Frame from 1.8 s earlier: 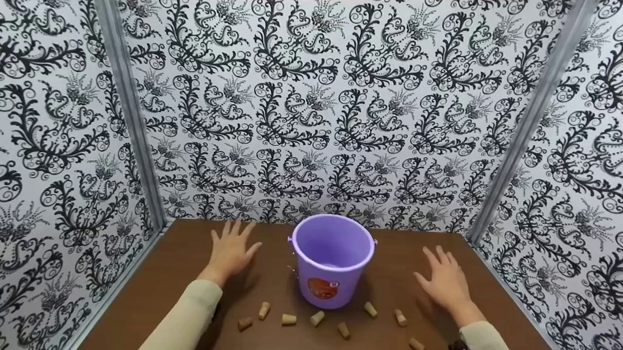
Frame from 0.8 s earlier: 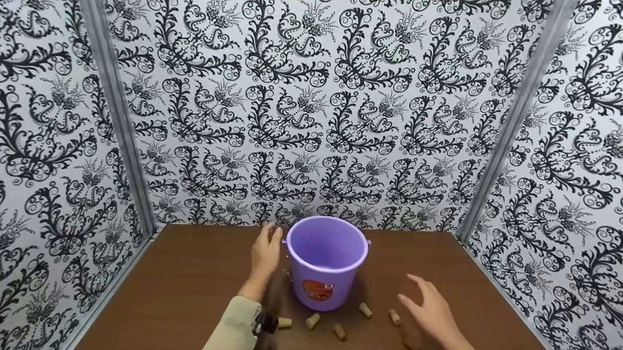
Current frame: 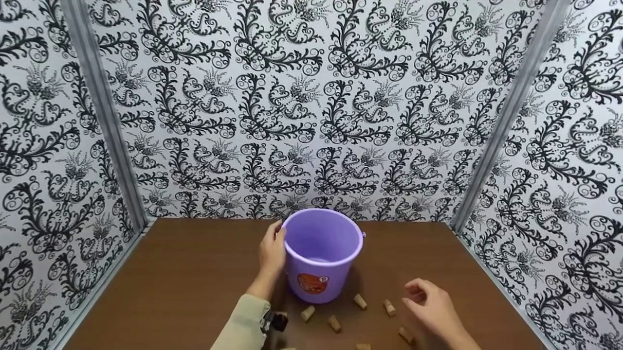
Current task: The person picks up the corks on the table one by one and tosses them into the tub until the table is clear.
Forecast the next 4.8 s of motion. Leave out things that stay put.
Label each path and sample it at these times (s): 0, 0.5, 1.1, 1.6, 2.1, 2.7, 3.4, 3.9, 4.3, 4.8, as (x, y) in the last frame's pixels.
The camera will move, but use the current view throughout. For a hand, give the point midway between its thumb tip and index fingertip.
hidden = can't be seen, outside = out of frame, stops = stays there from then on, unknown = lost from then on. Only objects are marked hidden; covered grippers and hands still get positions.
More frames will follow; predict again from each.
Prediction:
tan cork: (406, 334) (406, 334) (406, 334) (404, 334) (402, 332) (394, 327) (388, 301) (387, 266) (373, 242) (365, 216)
right hand: (405, 298) (402, 310) (404, 327) (404, 333) (404, 337) (396, 333) (392, 306) (388, 269) (373, 246) (366, 220)

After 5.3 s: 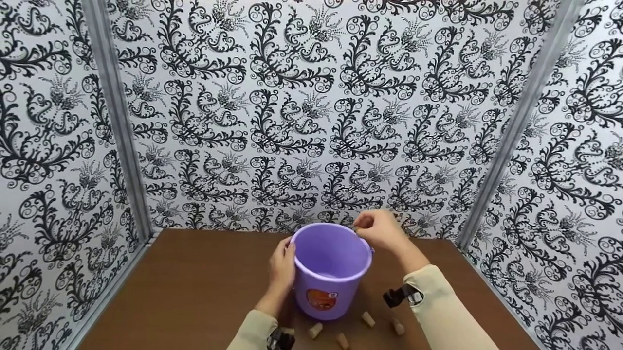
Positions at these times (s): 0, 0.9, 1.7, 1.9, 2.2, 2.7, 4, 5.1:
tan cork: (358, 228) (338, 234) hidden hidden hidden hidden hidden hidden
right hand: (358, 232) (339, 240) (356, 237) (368, 238) (374, 248) (382, 260) (403, 296) (402, 311)

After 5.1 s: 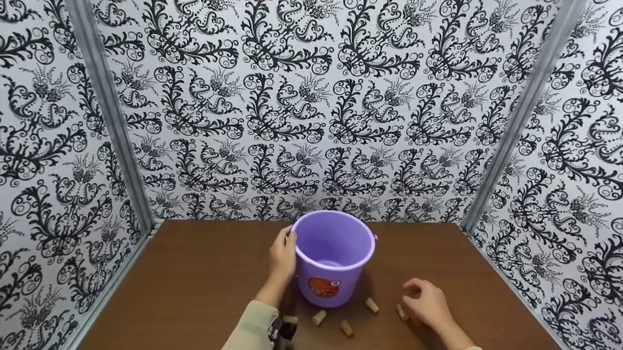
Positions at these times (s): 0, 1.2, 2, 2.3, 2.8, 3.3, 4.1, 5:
tan cork: (402, 312) (399, 312) (399, 308) (400, 308) (399, 309) (401, 306) (403, 292) (392, 266)
right hand: (406, 297) (399, 308) (399, 313) (401, 313) (401, 315) (403, 313) (404, 296) (392, 270)

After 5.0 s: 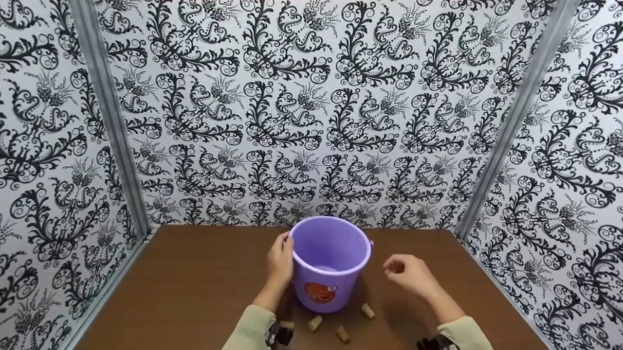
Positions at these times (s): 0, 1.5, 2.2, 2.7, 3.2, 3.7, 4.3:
tan cork: (387, 271) (378, 233) (354, 225) (343, 222) (325, 269) stops
right hand: (388, 275) (377, 234) (354, 226) (343, 224) (352, 221) (372, 223) (386, 246)

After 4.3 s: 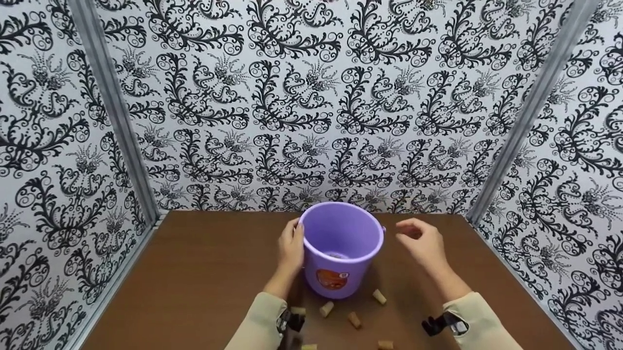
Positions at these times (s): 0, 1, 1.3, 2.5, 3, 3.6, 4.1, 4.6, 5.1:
right hand: (400, 233) (396, 265) (394, 271) (385, 284) (379, 292) stops

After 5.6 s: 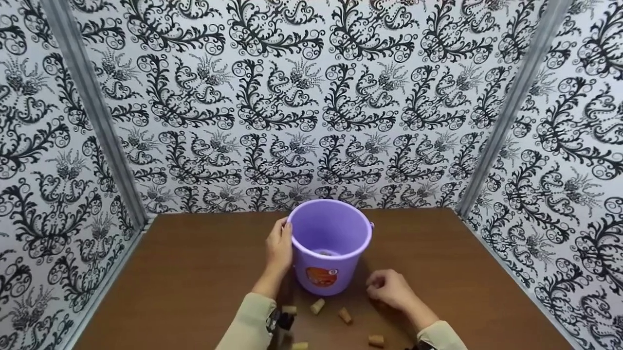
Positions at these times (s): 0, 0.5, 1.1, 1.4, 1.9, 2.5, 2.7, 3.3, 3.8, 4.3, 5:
tan cork: (371, 289) (380, 292) (391, 278) (392, 271) (391, 262) (394, 249) (392, 244) (387, 225) (371, 218) (354, 213) (344, 220)
right hand: (373, 293) (379, 295) (389, 281) (391, 276) (390, 266) (392, 251) (389, 245) (385, 226) (369, 220) (353, 215) (343, 221)

